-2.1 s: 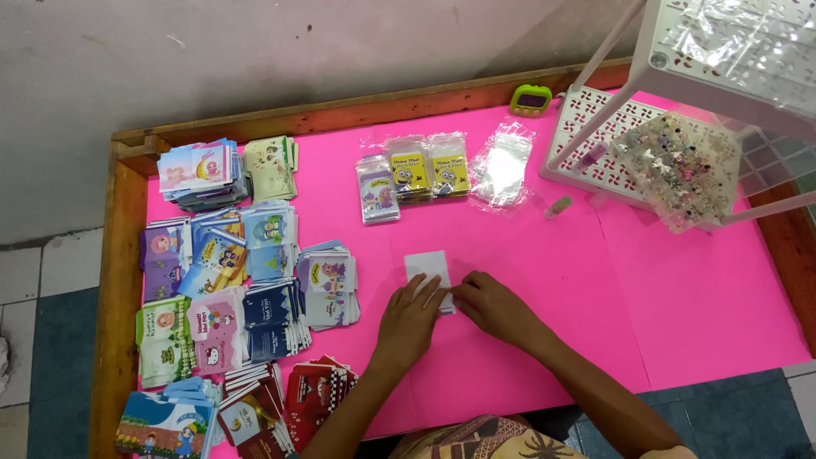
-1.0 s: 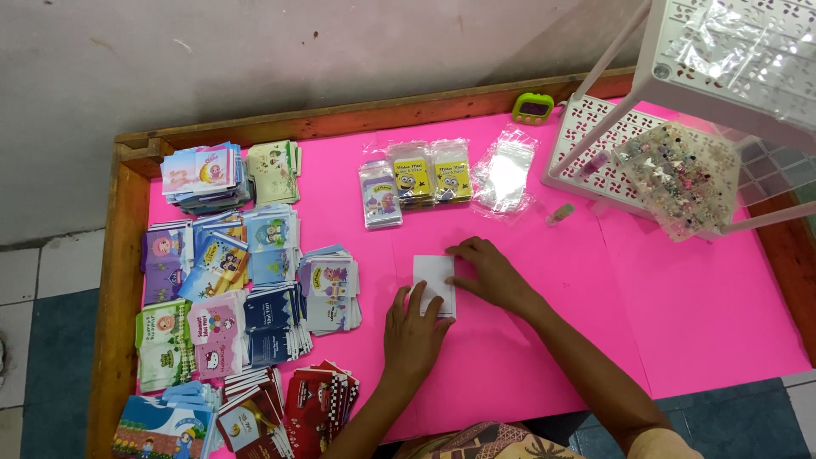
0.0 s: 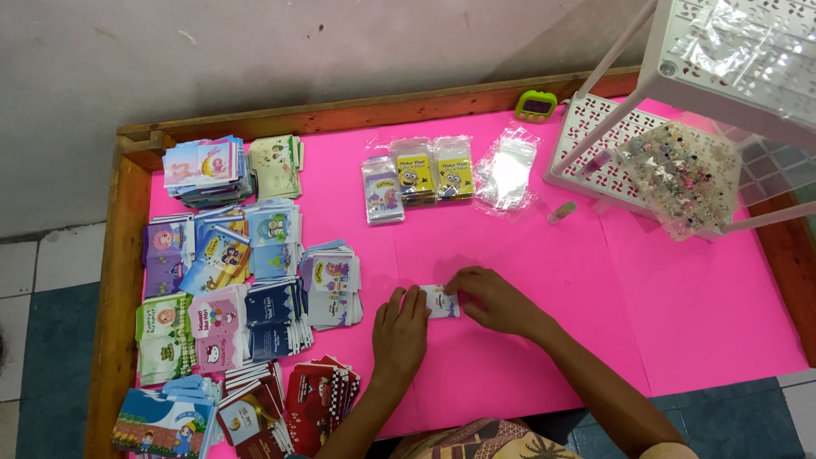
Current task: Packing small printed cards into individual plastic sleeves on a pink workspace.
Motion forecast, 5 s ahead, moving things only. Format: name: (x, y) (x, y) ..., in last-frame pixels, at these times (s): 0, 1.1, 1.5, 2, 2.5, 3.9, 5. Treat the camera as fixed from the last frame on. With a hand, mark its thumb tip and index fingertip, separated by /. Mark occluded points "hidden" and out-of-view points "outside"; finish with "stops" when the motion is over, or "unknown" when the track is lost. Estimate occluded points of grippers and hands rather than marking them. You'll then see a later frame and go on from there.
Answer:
purple cartoon card: (437, 302) (437, 302) (438, 302) (440, 305) (449, 251) (448, 259) (459, 294)
left hand: (428, 310)/(420, 292) (418, 319)/(421, 295) (419, 317)/(422, 295) (428, 312)/(427, 289) (458, 268)/(428, 252) (443, 265)/(438, 259) (450, 271)/(451, 273)
right hand: (469, 306)/(449, 292) (464, 283)/(473, 289) (434, 288)/(446, 294) (455, 295)/(459, 282) (464, 261)/(466, 261) (461, 274)/(465, 264) (460, 279)/(456, 273)

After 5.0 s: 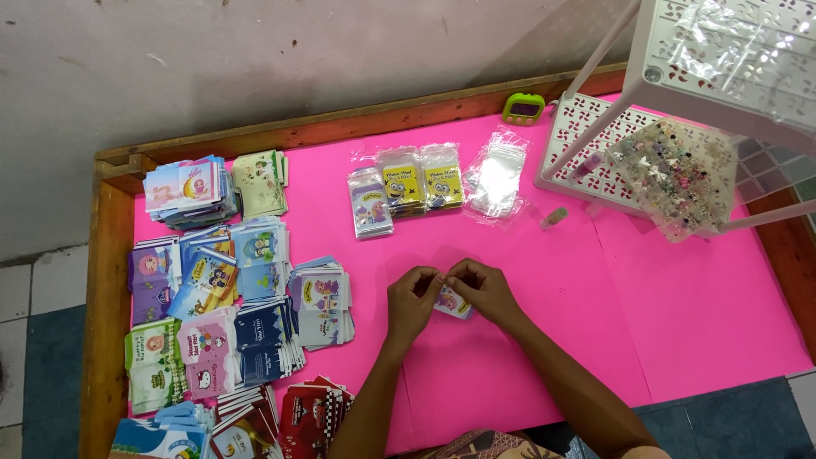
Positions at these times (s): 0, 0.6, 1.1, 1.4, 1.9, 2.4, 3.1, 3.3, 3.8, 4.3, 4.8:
purple cartoon card: (450, 300) (439, 286) (452, 273) (439, 273) (442, 302) (430, 294) (435, 260) (440, 258) (450, 270) (460, 279) (453, 277)
left hand: (441, 276)/(441, 278) (421, 267)/(424, 270) (444, 281)/(430, 268) (453, 283)/(440, 273) (442, 278)/(443, 279) (420, 267)/(424, 274) (435, 276)/(433, 275) (436, 275)/(437, 278) (441, 276)/(440, 273) (443, 278)/(444, 280) (433, 273)/(437, 277)
right hand: (451, 284)/(447, 278) (469, 278)/(467, 278) (457, 271)/(461, 263) (451, 272)/(448, 270) (451, 284)/(449, 293) (458, 286)/(456, 294) (457, 269)/(456, 269) (449, 278)/(451, 269) (448, 277)/(451, 272) (452, 274)/(458, 247) (485, 246)/(489, 233)

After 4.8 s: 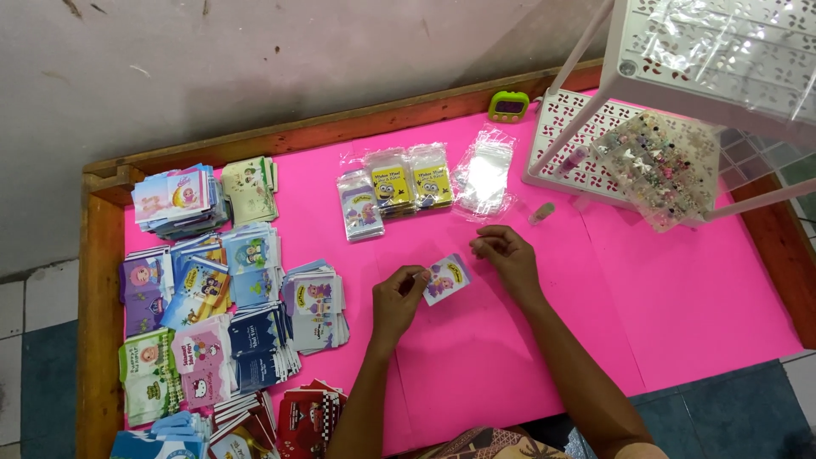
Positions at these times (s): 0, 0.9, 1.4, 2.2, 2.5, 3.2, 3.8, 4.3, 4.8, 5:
purple cartoon card: (445, 278) (449, 294) (455, 294) (456, 303) (457, 308) (453, 280) (444, 284) (437, 287) (427, 273) (426, 273)
clear plastic sleeve: (485, 176) (416, 251) (402, 264) (398, 263) (398, 262) (396, 264) (409, 266) (414, 267) (420, 269) (423, 270)
left hand: (425, 274)/(429, 278) (405, 262)/(421, 261) (406, 266)/(404, 252) (399, 265)/(395, 252) (400, 264)/(395, 251) (400, 265)/(396, 253) (414, 269)/(411, 255) (422, 274)/(408, 254) stops
right hand: (476, 245)/(480, 232) (437, 289)/(430, 281) (449, 311)/(453, 272) (453, 304)/(452, 283) (448, 310)/(448, 293) (448, 277)/(446, 275) (436, 282)/(450, 264) (437, 274)/(442, 268) (438, 277)/(448, 258) (438, 279)/(448, 259)

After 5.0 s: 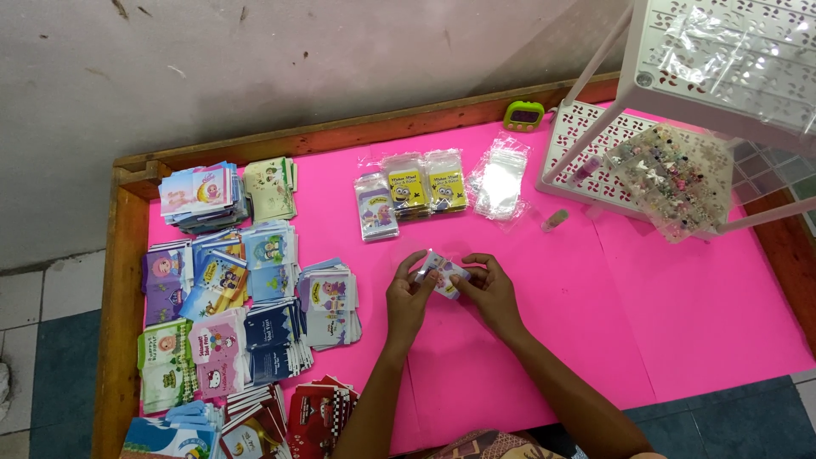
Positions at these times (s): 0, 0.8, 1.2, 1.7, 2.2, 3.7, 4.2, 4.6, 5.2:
purple cartoon card: (440, 274) (434, 266) (435, 269) (436, 272) (432, 277) (437, 306) (428, 299) (448, 263) (449, 261)
clear plastic sleeve: (436, 272) (439, 267) (440, 270) (442, 272) (441, 276) (433, 299) (424, 292) (447, 256) (449, 254)
left hand: (437, 272)/(424, 253) (434, 271)/(426, 265) (444, 279)/(436, 274) (437, 277)/(429, 269) (437, 280)/(420, 259) (445, 278)/(442, 280) (428, 267)/(427, 267) (439, 278)/(434, 272) (433, 272)/(433, 269)
right hand: (452, 281)/(462, 261) (458, 276)/(473, 256) (460, 277)/(479, 255) (463, 276)/(485, 251) (472, 271)/(493, 245) (453, 292)/(448, 301) (444, 297)/(444, 298) (463, 272)/(459, 272) (467, 273)/(466, 261)

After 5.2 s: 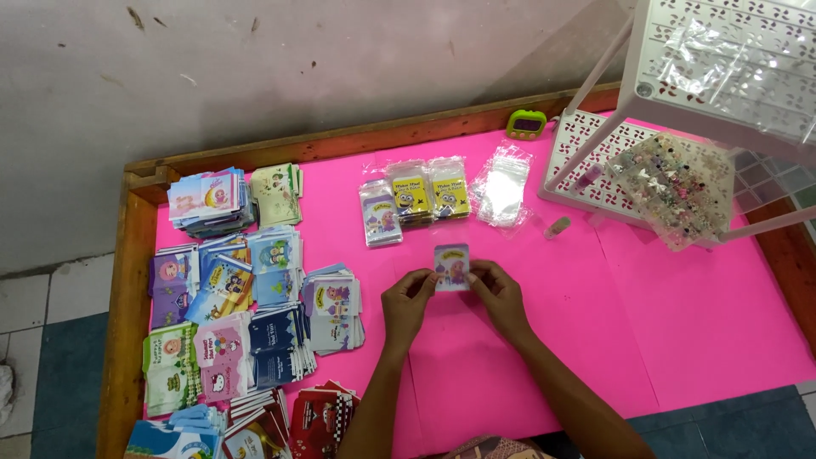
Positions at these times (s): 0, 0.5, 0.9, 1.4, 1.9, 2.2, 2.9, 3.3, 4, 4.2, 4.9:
purple cartoon card: (451, 266) (468, 280) (470, 281) (475, 283) (476, 286) (479, 286) (481, 287) (482, 288) (483, 289) stops
clear plastic sleeve: (451, 260) (469, 274) (471, 275) (477, 276) (478, 280) (481, 280) (483, 281) (484, 282) (485, 282) stops
left hand: (435, 277)/(435, 275) (451, 284)/(452, 282) (450, 283)/(452, 281) (453, 283)/(456, 281) (456, 285)/(459, 281) (460, 292)/(459, 279) (463, 294)/(463, 281) (463, 295)/(463, 284) (466, 296)/(466, 286) stops
right hand: (469, 279)/(468, 267) (478, 261)/(478, 256) (484, 260)/(482, 257) (490, 261)/(490, 253) (491, 265)/(493, 256) (496, 267)/(494, 257) (496, 268)/(501, 251) (499, 267)/(505, 253) (501, 266)/(505, 251) (501, 265)/(505, 249) (503, 266)/(512, 251)

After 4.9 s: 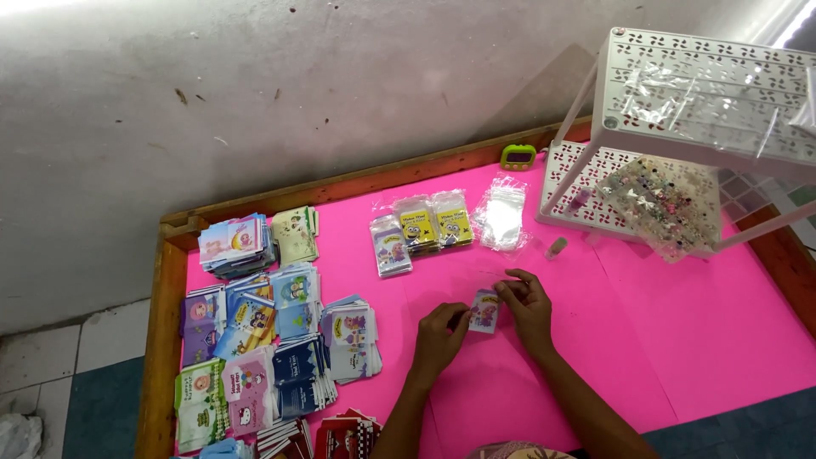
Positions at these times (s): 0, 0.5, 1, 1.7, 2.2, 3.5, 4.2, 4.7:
purple cartoon card: (485, 311) (477, 308) (385, 252) stops
clear plastic sleeve: (486, 305) (479, 301) (384, 246) stops
purple cartoon card: (349, 344) (349, 344) (349, 344) (349, 344) (344, 339) (456, 335) (459, 324) (451, 320)
small glue stick: (556, 247) (556, 247) (556, 247) (556, 247) (556, 247) (556, 247) (548, 249) (495, 311)
left hand: (468, 312)/(467, 310) (459, 309)/(460, 307) (365, 261)/(362, 260) (340, 292)/(334, 298) (363, 328)/(353, 328) (441, 325)/(429, 293) (464, 348)/(450, 313) (454, 355)/(439, 307)
right hand: (497, 286)/(506, 271) (497, 287)/(503, 266) (491, 290)/(488, 282) (488, 293)/(483, 288) (477, 299)/(473, 295) (494, 274)/(496, 269) (534, 249)/(549, 246) (480, 319)/(488, 309)

